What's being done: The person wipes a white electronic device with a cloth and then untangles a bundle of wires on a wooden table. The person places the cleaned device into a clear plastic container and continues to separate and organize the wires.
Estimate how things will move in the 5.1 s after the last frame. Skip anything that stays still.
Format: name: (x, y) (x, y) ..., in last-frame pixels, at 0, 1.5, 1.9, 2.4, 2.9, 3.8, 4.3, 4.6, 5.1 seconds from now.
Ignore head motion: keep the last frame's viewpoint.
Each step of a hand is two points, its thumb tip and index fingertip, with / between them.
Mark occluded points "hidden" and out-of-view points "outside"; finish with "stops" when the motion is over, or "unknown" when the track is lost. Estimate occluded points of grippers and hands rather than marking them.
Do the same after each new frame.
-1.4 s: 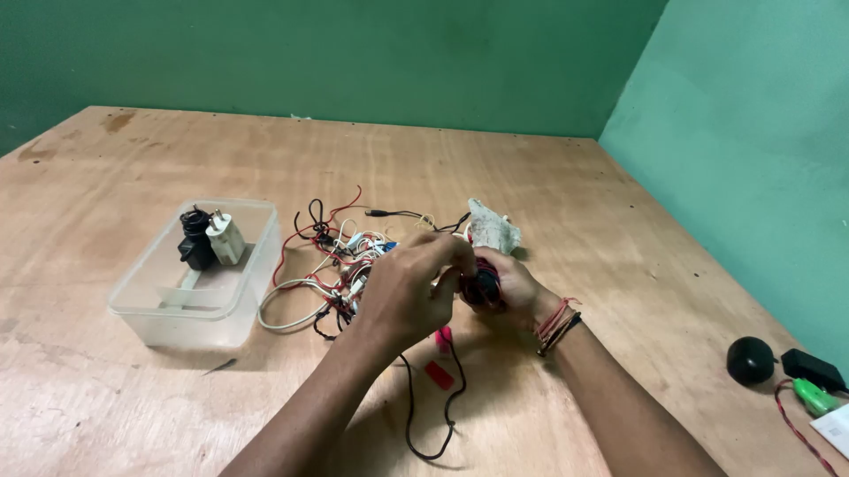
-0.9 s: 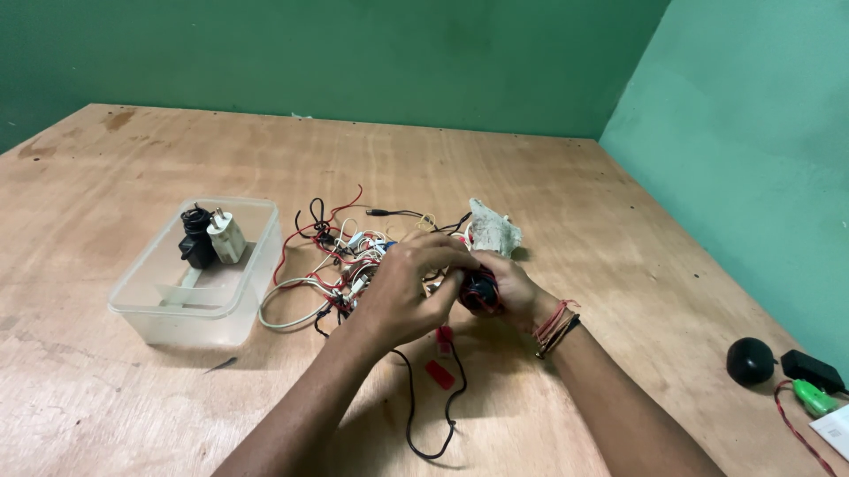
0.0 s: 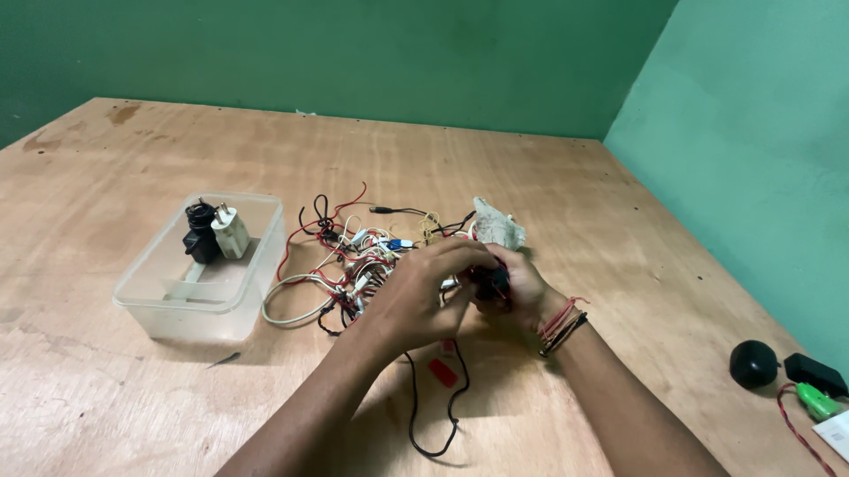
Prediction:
black adapter wrapped in red and black wire: (492, 285) (462, 250) (292, 190) hidden hidden (251, 230) stops
white earbud case: hidden hidden hidden (505, 284) (505, 284) (512, 277) (463, 281) (454, 273) (389, 237)
left hand: (467, 286)/(487, 265) (445, 246)/(444, 231) (283, 176)/(264, 145) (244, 209)/(240, 204) (268, 187)/(269, 168) (344, 243)/(342, 222) (465, 281)/(458, 250) (449, 280)/(442, 256) (391, 237)/(386, 215)
right hand: (487, 245)/(469, 263) (486, 219)/(450, 230) (512, 212)/(484, 222) (509, 215)/(483, 227) (544, 220)/(539, 222) (508, 295)/(514, 263) (475, 252)/(451, 269) (484, 240)/(450, 254) (497, 251)/(511, 216)

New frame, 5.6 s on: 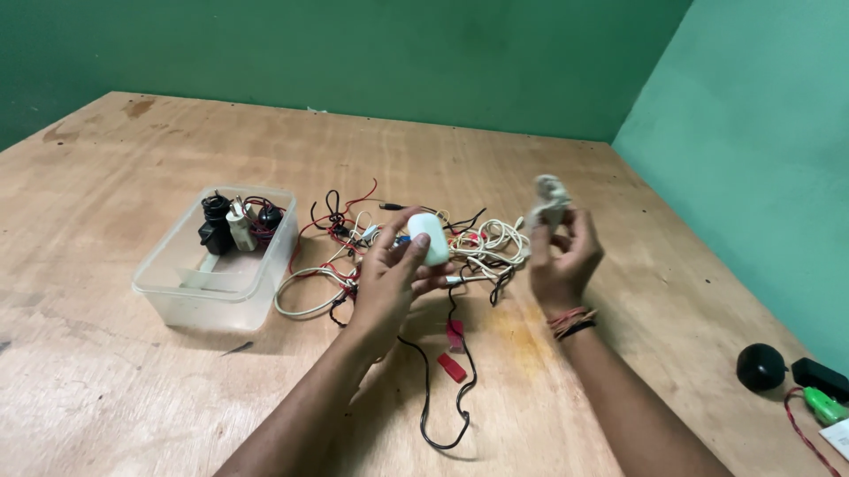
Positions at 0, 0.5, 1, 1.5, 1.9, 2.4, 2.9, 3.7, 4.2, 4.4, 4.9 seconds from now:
white earbud case: (427, 238) (413, 218) (407, 216) (403, 213) (432, 242) (469, 279) hidden hidden (463, 278) (405, 209) (435, 244)
light grey cloth: (549, 203) (427, 250) (419, 245) (420, 243) (440, 231) (445, 237) (441, 235) (438, 233) (442, 237) (418, 239) (422, 234)
left hand: (424, 240)/(420, 211) (407, 252)/(405, 200) (403, 264)/(404, 207) (409, 244)/(393, 199) (444, 270)/(436, 227) (465, 295)/(458, 252) (449, 287)/(446, 234) (431, 267)/(431, 227) (451, 290)/(452, 246) (410, 253)/(403, 208) (411, 252)/(409, 207)
right hand: (539, 219)/(548, 215) (453, 284)/(429, 241) (428, 297)/(429, 235) (436, 315)/(434, 229) (453, 300)/(455, 211) (455, 296)/(460, 209) (444, 307)/(454, 210) (438, 317)/(444, 213) (442, 307)/(460, 206) (413, 338)/(424, 231) (420, 330)/(438, 220)

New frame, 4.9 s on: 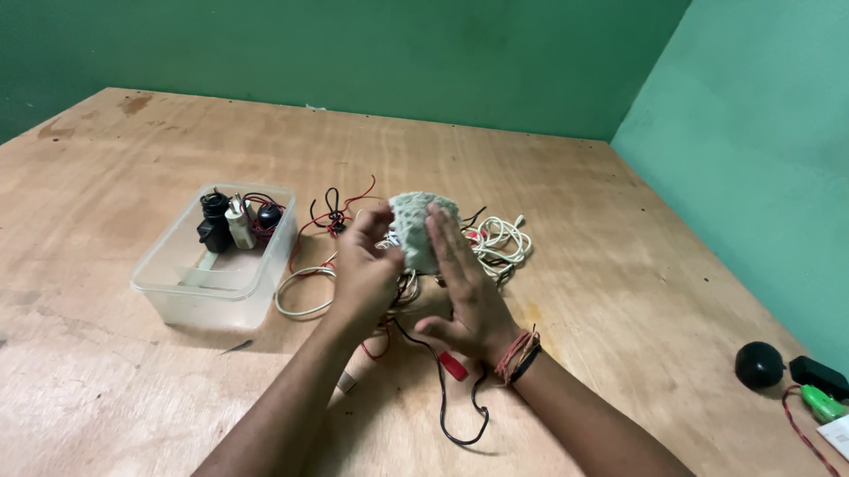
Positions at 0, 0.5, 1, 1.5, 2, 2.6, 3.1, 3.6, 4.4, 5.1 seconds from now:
white earbud case: (432, 241) (461, 274) (459, 272) (428, 241) (394, 207) (430, 231) (455, 254) (451, 260) (457, 254) (451, 251)
light grey cloth: (419, 229) (439, 237) (437, 230) (423, 224) (412, 225) (449, 215) (458, 225) (461, 263) (469, 244) (467, 239)
left hand: (409, 248)/(407, 203) (450, 287)/(448, 244) (456, 289)/(454, 249) (434, 256)/(421, 207) (414, 238)/(393, 193) (431, 260)/(420, 206) (449, 275)/(451, 222) (448, 282)/(450, 231) (450, 277)/(453, 228) (445, 269)/(443, 224)
right hand: (418, 326)/(435, 216) (445, 306)/(460, 202) (447, 302)/(458, 202) (431, 313)/(441, 212) (421, 327)/(421, 233) (507, 241)/(463, 226) (477, 241)/(463, 236) (461, 250)/(447, 244) (462, 252)/(457, 232) (453, 260)/(451, 235)

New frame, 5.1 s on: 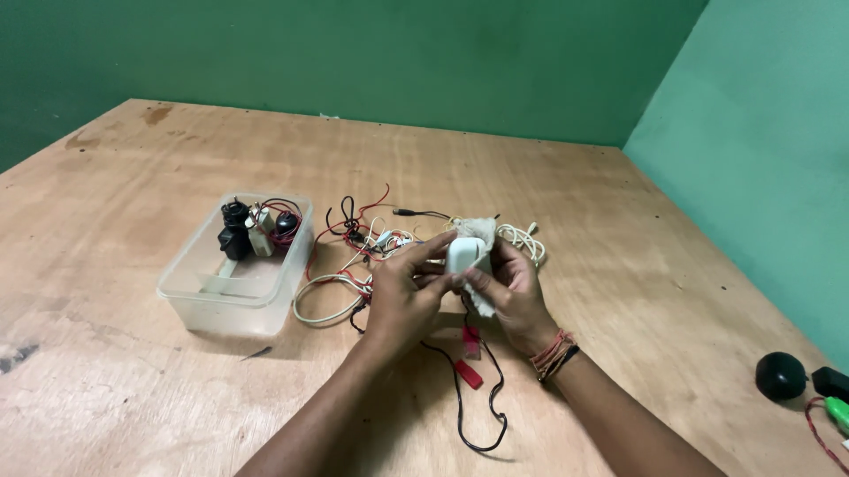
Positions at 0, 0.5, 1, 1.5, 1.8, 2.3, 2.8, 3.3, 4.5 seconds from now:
white earbud case: (466, 260) (468, 258) (472, 252) (480, 263) (423, 224) (458, 257) (474, 263) (485, 239) (465, 256)
light grey cloth: (482, 248) (490, 267) (474, 229) (477, 226) (447, 244) (459, 232) (499, 247) hidden (485, 244)
left hand: (459, 277)/(457, 233) (460, 273)/(451, 224) (474, 267)/(464, 229) (480, 277)/(465, 246) (435, 244)/(411, 205) (441, 276)/(449, 224) (474, 288)/(477, 228) (487, 255)/(510, 226) (466, 286)/(460, 223)
right hand: (468, 269)/(465, 244) (506, 242)/(481, 248) (499, 254)/(482, 228) (510, 263)/(488, 212) (469, 291)/(459, 231) (470, 261)/(448, 250) (501, 245)/(493, 250) outside/(262, 461) (496, 256)/(496, 230)

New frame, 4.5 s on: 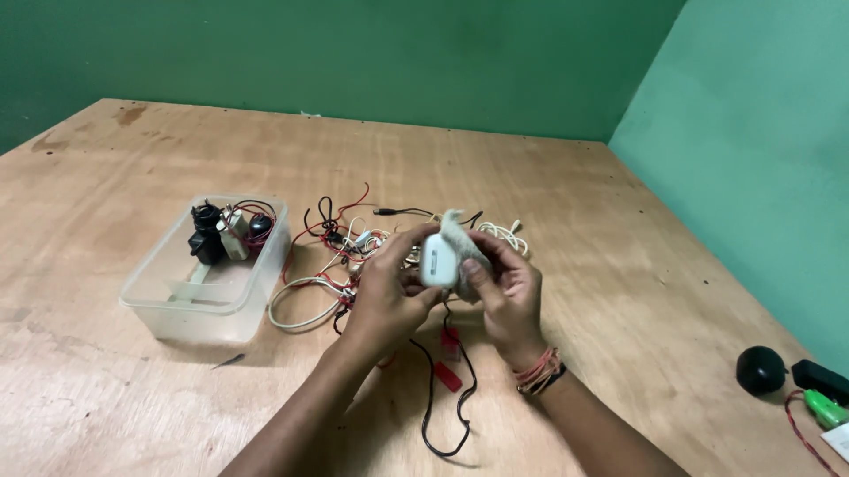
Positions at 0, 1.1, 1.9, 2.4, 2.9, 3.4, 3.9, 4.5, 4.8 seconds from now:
white earbud case: (439, 261) (450, 272) (422, 242) (421, 229) (437, 248) (458, 253) (471, 270) (453, 252) (441, 261)
light grey cloth: (460, 248) (475, 267) (438, 263) (435, 264) (449, 252) (453, 226) (455, 228) (452, 222) (448, 246)
left hand: (441, 291)/(434, 228) (448, 299)/(459, 230) (428, 277)/(417, 214) (426, 269)/(407, 206) (445, 280)/(419, 222) (465, 284)/(439, 228) (469, 301)/(454, 233) (457, 284)/(437, 225) (454, 287)/(435, 230)
right hand: (471, 260)/(471, 234) (488, 258)/(487, 243) (454, 279)/(450, 236) (467, 281)/(441, 239) (506, 268)/(452, 226) (497, 279)/(442, 254) (505, 267)/(452, 235) (485, 284)/(435, 256) (487, 300)/(458, 231)

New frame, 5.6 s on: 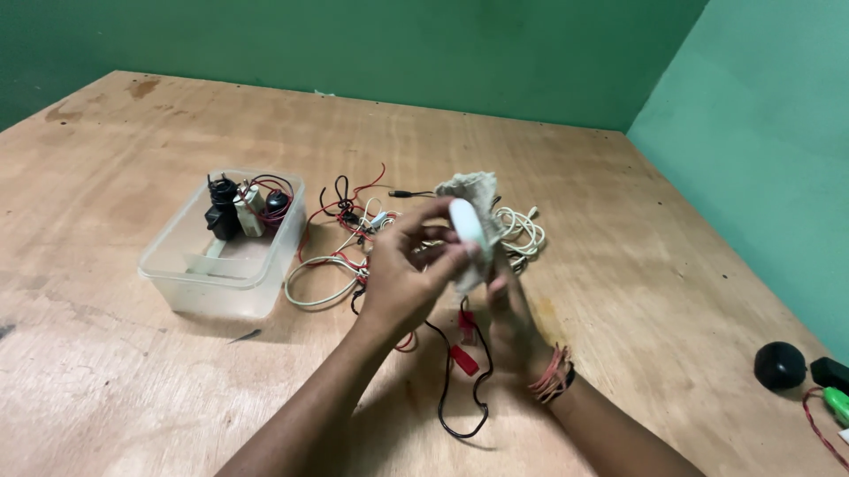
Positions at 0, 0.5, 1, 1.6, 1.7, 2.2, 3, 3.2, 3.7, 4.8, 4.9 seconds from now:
white earbud case: (467, 227) (478, 246) (483, 271) (473, 246) (463, 234) (458, 239) (448, 234) (480, 265) (478, 268) (463, 240) (468, 246)
light grey cloth: (478, 212) (476, 207) (469, 240) (481, 236) (480, 238) (482, 242) (464, 250) (482, 228) (478, 229) (479, 280) (477, 287)
left hand: (471, 249)/(457, 203) (482, 267)/(464, 218) (479, 291)/(480, 253) (474, 276)/(468, 220) (464, 268)/(455, 207) (458, 267)/(452, 203) (451, 261)/(451, 213) (474, 289)/(478, 235) (469, 287)/(470, 234) (454, 273)/(456, 203) (454, 276)/(463, 207)
right hand: (500, 281)/(467, 216) (510, 273)/(473, 212) (513, 283)/(483, 194) (499, 250)/(475, 198) (493, 244)/(480, 203) (477, 258)/(484, 216) (475, 258)/(464, 230) (498, 241)/(483, 215) (497, 244)/(481, 218) (485, 242)/(458, 244) (483, 248)/(460, 243)

